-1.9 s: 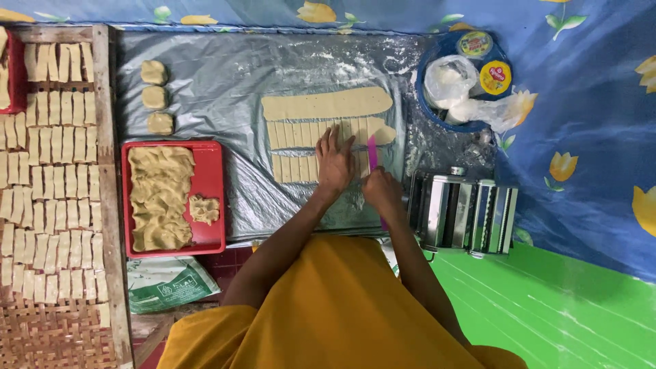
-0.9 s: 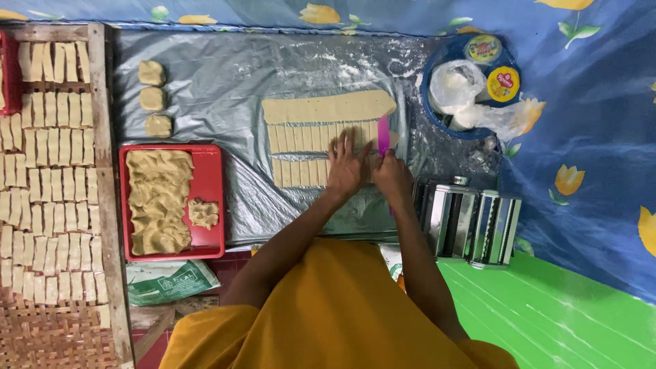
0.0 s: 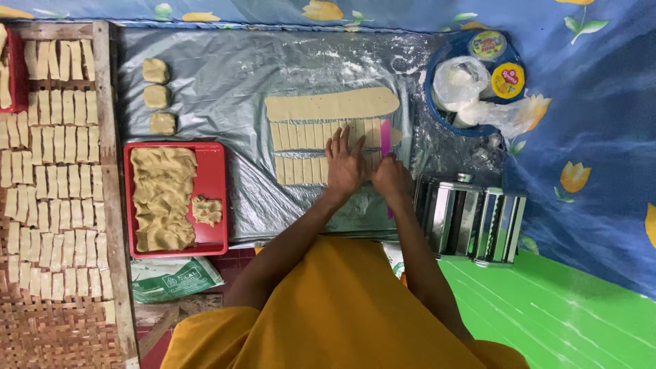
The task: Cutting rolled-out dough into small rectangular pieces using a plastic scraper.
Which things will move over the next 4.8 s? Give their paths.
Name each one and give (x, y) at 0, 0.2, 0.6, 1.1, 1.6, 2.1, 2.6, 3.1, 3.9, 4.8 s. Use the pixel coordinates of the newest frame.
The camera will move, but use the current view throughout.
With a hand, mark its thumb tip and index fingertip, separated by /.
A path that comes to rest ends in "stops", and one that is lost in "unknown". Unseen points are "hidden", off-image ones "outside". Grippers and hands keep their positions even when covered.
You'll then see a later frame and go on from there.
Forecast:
pink plastic scraper: (386, 159) (387, 166) (389, 173) (396, 160) (395, 151) (395, 150) (394, 159) (397, 181) (394, 222) (386, 220)
rounded dough offcut: (397, 136) (397, 136) (397, 136) (397, 136) (397, 136) (397, 136) (397, 136) (397, 136) hidden (341, 126)
left hand: (361, 160)/(364, 138) (360, 160)/(363, 139) (360, 161)/(363, 139) (360, 161)/(362, 140) (360, 161)/(361, 140) (360, 161)/(361, 140) (360, 160)/(362, 141) (363, 159)/(365, 140) (399, 133)/(400, 122) (339, 113)/(343, 112)
right hand: (379, 164)/(386, 165) (379, 173)/(386, 175) (383, 180)/(389, 182) (389, 162)/(394, 167) (391, 152)/(396, 156) (390, 152)/(394, 157) (390, 162)/(393, 167) (393, 183)/(395, 191) (389, 224)/(389, 238) (377, 219)/(379, 234)

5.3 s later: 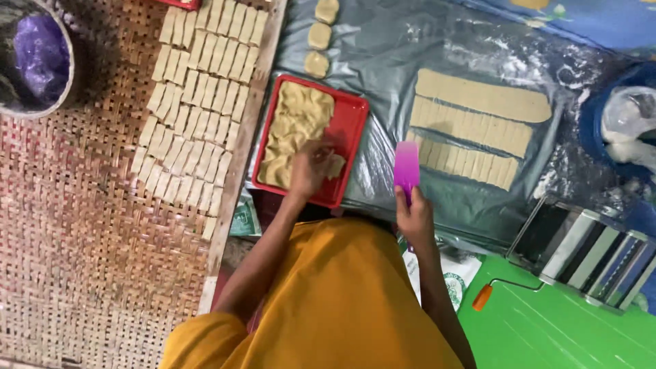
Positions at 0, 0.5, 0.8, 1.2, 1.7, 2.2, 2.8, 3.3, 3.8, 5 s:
pink plastic scraper: (408, 188) (380, 161) (380, 116) (368, 103) (367, 111) (363, 115) (367, 133) (404, 140) (403, 158) (373, 117)
thin dough trimming: hidden hidden hidden (354, 88) (354, 88) (353, 96) (352, 105) (349, 98) (273, 174) hidden
left hand: (335, 157)/(332, 144) (303, 165)/(288, 141) (293, 167)/(289, 168) (302, 150)/(299, 145) (344, 110)/(348, 101) (354, 100)/(351, 95) (356, 102)/(354, 88) (349, 99)/(349, 98) (280, 165)/(282, 163) (339, 134)/(333, 133)
right hand: (397, 190)/(406, 205) (374, 165)/(379, 172) (373, 113)/(379, 120) (362, 102)/(367, 109) (362, 113)/(368, 116) (356, 120)/(366, 116) (355, 141)/(365, 140) (396, 141)/(394, 154) (399, 156)/(399, 170) (369, 116)/(372, 122)

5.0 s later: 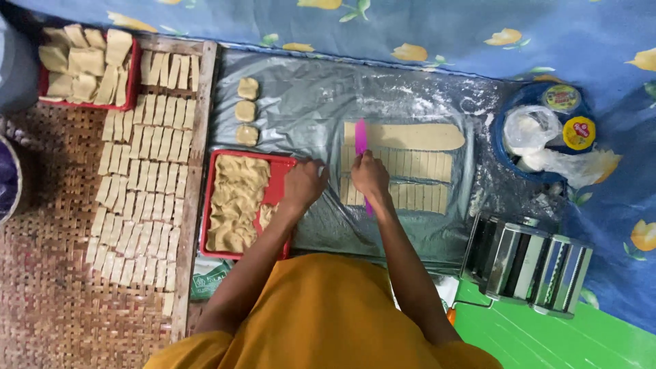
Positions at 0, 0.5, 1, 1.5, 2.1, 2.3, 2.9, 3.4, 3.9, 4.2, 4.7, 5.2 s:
pink plastic scraper: (363, 158) (363, 156) (361, 156) (359, 169) (363, 173) (371, 165) (370, 158) (367, 158) (362, 166) (362, 170) (370, 170) (378, 160)
left hand: (328, 171)/(323, 169) (348, 148)/(351, 128) (350, 151)/(355, 128) (347, 150)/(353, 128) (347, 150)/(350, 129) (353, 154)/(359, 130) (357, 158)/(360, 129) (355, 156)/(361, 129) (344, 152)/(344, 124) (339, 157)/(336, 127) (340, 164)/(338, 134) (346, 162)/(335, 130)
right hand: (358, 157)/(362, 161) (357, 155)/(362, 158) (356, 158)/(364, 155) (346, 175)/(358, 173) (354, 177)/(358, 183) (365, 165)/(368, 171) (362, 155)/(369, 161) (353, 157)/(364, 161) (351, 165)/(360, 169) (353, 170)/(360, 173) (363, 168)/(366, 175) (374, 156)/(378, 163)

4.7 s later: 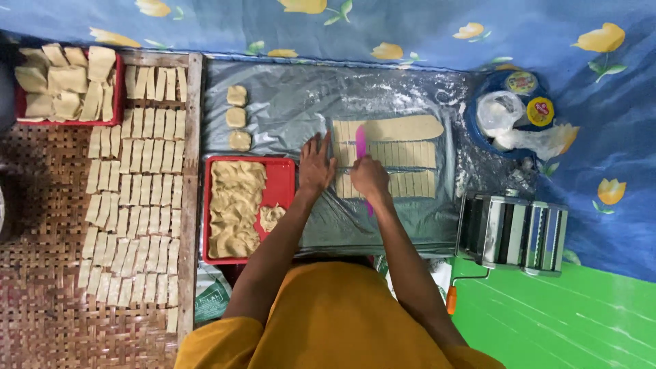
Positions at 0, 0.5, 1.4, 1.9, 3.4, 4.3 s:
pink plastic scraper: (363, 163) (369, 154) (362, 148) (364, 158) (373, 149) (373, 161)
left hand: (333, 161)/(328, 132) (338, 158)/(326, 128) (341, 159)/(325, 129) (343, 161)/(324, 130) (363, 149)/(362, 129) (363, 151)/(362, 133)
right hand: (356, 162)/(359, 169) (366, 150)/(368, 157) (355, 147)/(359, 153) (358, 160)/(363, 167) (364, 148)/(369, 156) (362, 163)/(370, 166)

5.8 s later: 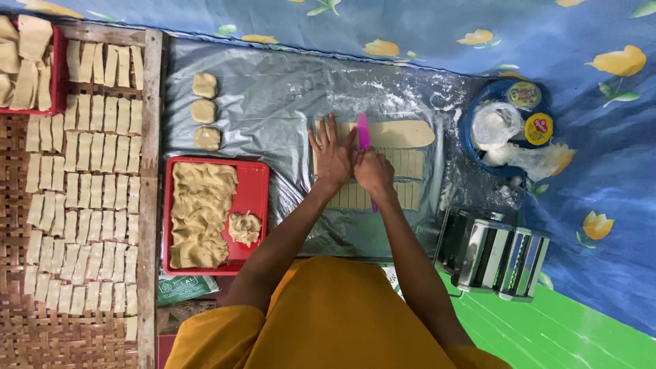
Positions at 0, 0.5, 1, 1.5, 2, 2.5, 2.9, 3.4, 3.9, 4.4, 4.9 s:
pink plastic scraper: (366, 154) (365, 161) (367, 171) (372, 163) (375, 156) (373, 157) (373, 166) (372, 172) (373, 160) (381, 155) (380, 152)
left hand: (356, 150)/(357, 127) (355, 152)/(357, 132) (352, 152)/(353, 136) (355, 155)/(358, 136) (364, 153)/(365, 130) (363, 153)/(365, 132) (363, 155)/(364, 135) (353, 155)/(358, 136) (353, 156)/(358, 137) (365, 157)/(368, 134) (367, 155)/(368, 133)
right hand: (360, 155)/(365, 160) (359, 160)/(361, 167) (357, 173)/(361, 183) (368, 157)/(371, 164) (371, 154)/(375, 159) (371, 154)/(372, 162) (368, 163)/(370, 173) (368, 171)/(370, 183) (366, 161)/(369, 168) (378, 155)/(381, 161) (376, 153)/(379, 160)

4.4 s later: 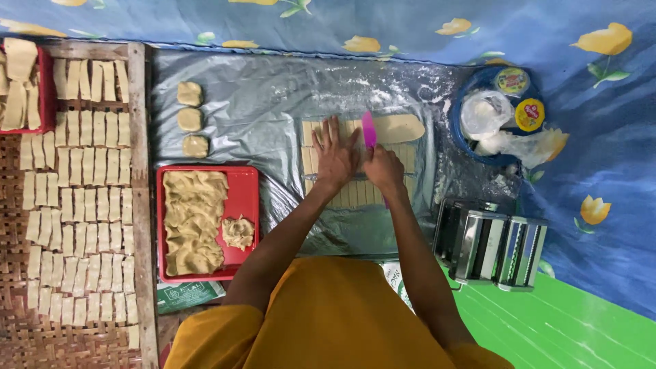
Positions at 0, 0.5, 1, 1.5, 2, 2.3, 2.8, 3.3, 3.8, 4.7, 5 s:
pink plastic scraper: (372, 151) (371, 148) (371, 156) (372, 166) (373, 154) (376, 149) (376, 147) (374, 145) (375, 158) (376, 150) (379, 145)
right hand: (369, 151)/(373, 157) (366, 150)/(371, 156) (365, 158)/(371, 163) (366, 168)/(371, 172) (367, 156)/(372, 160) (373, 145)/(378, 155) (374, 146)/(377, 155) (369, 145)/(373, 150) (367, 160)/(372, 166) (370, 152)/(375, 160) (374, 143)/(378, 153)

